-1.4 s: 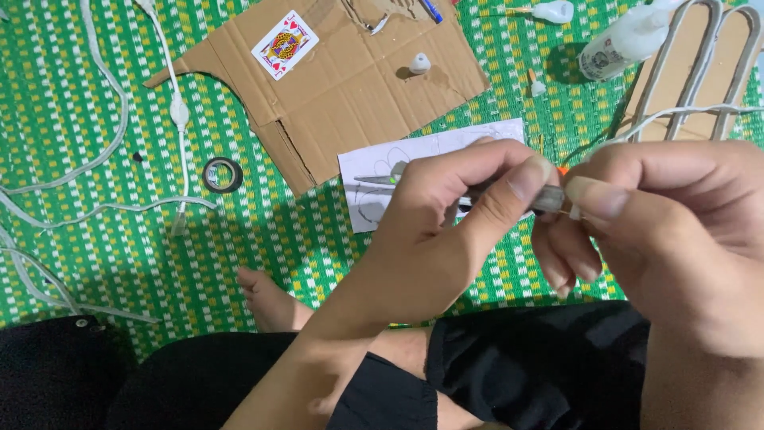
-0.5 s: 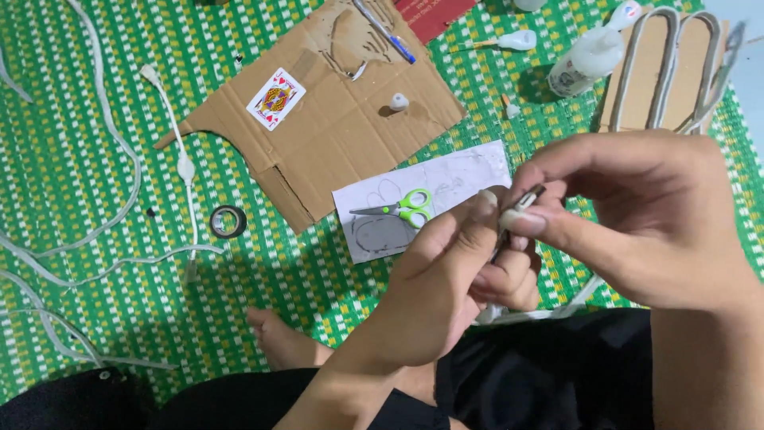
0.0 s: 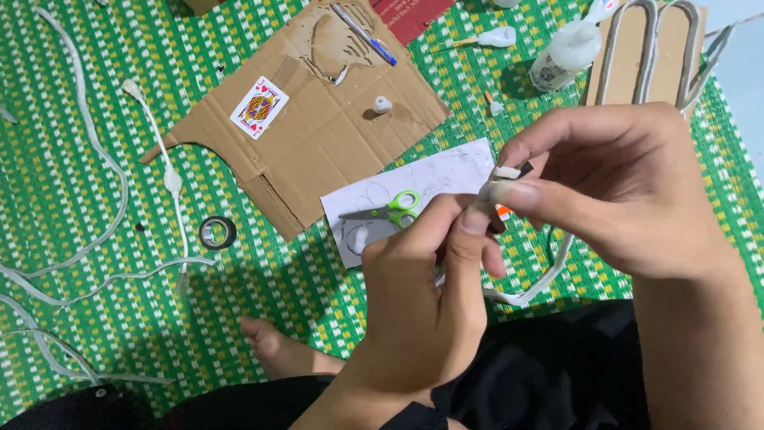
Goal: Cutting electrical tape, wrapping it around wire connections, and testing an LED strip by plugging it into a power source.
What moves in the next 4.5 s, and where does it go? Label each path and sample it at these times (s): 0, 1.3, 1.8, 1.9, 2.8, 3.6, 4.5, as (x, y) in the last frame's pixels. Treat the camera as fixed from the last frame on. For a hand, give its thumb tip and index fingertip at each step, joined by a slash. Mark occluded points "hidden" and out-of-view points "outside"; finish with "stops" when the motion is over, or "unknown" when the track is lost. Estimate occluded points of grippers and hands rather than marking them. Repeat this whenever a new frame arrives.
white LED strip: (489, 197) (528, 235) (498, 231) (496, 224) (507, 220) (503, 222) (518, 279)
left hand: (479, 216)/(503, 224) (505, 243)/(515, 295) (476, 233)/(486, 288) (472, 227)/(484, 281) (483, 235)/(491, 276) (487, 240)/(509, 267) (498, 201)/(524, 223)
right hand: (517, 185)/(512, 170) (565, 186)/(566, 225) (549, 179)/(540, 234) (548, 185)/(545, 236) (528, 191)/(518, 234) (590, 132)/(596, 207) (540, 164)/(543, 144)

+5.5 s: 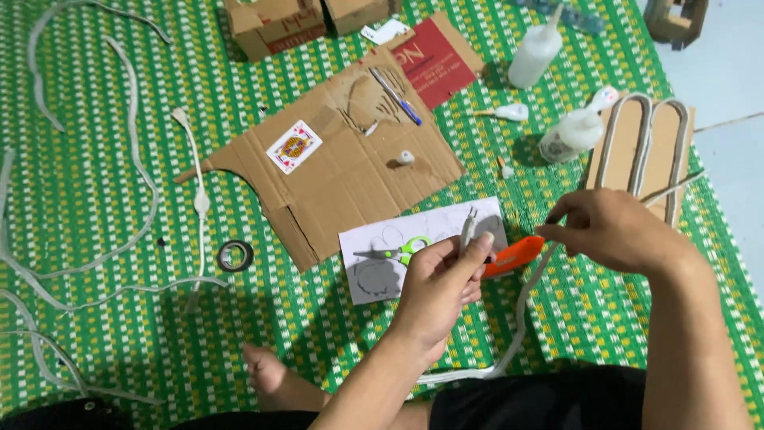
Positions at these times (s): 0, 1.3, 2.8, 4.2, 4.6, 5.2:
white LED strip: (521, 317) outside hidden outside hidden outside
white power cord with plug and clear connector: (201, 201) (223, 162) hidden outside outside outside
left hand: (482, 244)/(488, 262) (237, 357)/(271, 365) unknown
right hand: (548, 233)/(558, 231) (260, 198)/(259, 193) outside outside unknown

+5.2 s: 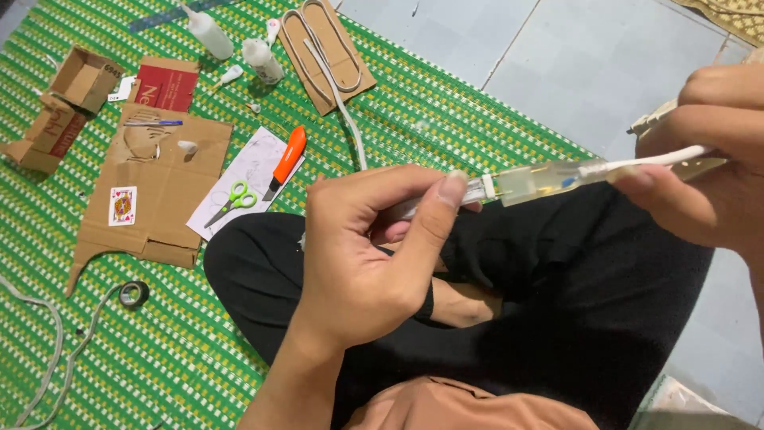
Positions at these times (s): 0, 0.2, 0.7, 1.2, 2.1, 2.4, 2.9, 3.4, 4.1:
white LED strip: (400, 211) (316, 227) (339, 211) (388, 166) (457, 21) (447, 35) (531, 91) (547, 112) (555, 116)
white power cord with plug and clear connector: (668, 158) (637, 152) (537, 179) (546, 150) (655, 22) outside outside (712, 14) (720, 25)
left hand: (459, 194)/(467, 206) (467, 181)/(471, 193) (478, 171)/(475, 189) (504, 133)/(505, 142) outside outside (579, 27)/(578, 33) (596, 63)/(594, 70) (601, 65)/(599, 66)
right hand: (606, 168)/(652, 167) (587, 163)/(623, 157) (552, 186)/(547, 167) (561, 156)/(555, 142) (627, 85)/(621, 80) (727, 4)/(713, 7) outside outside outside/(724, 0)

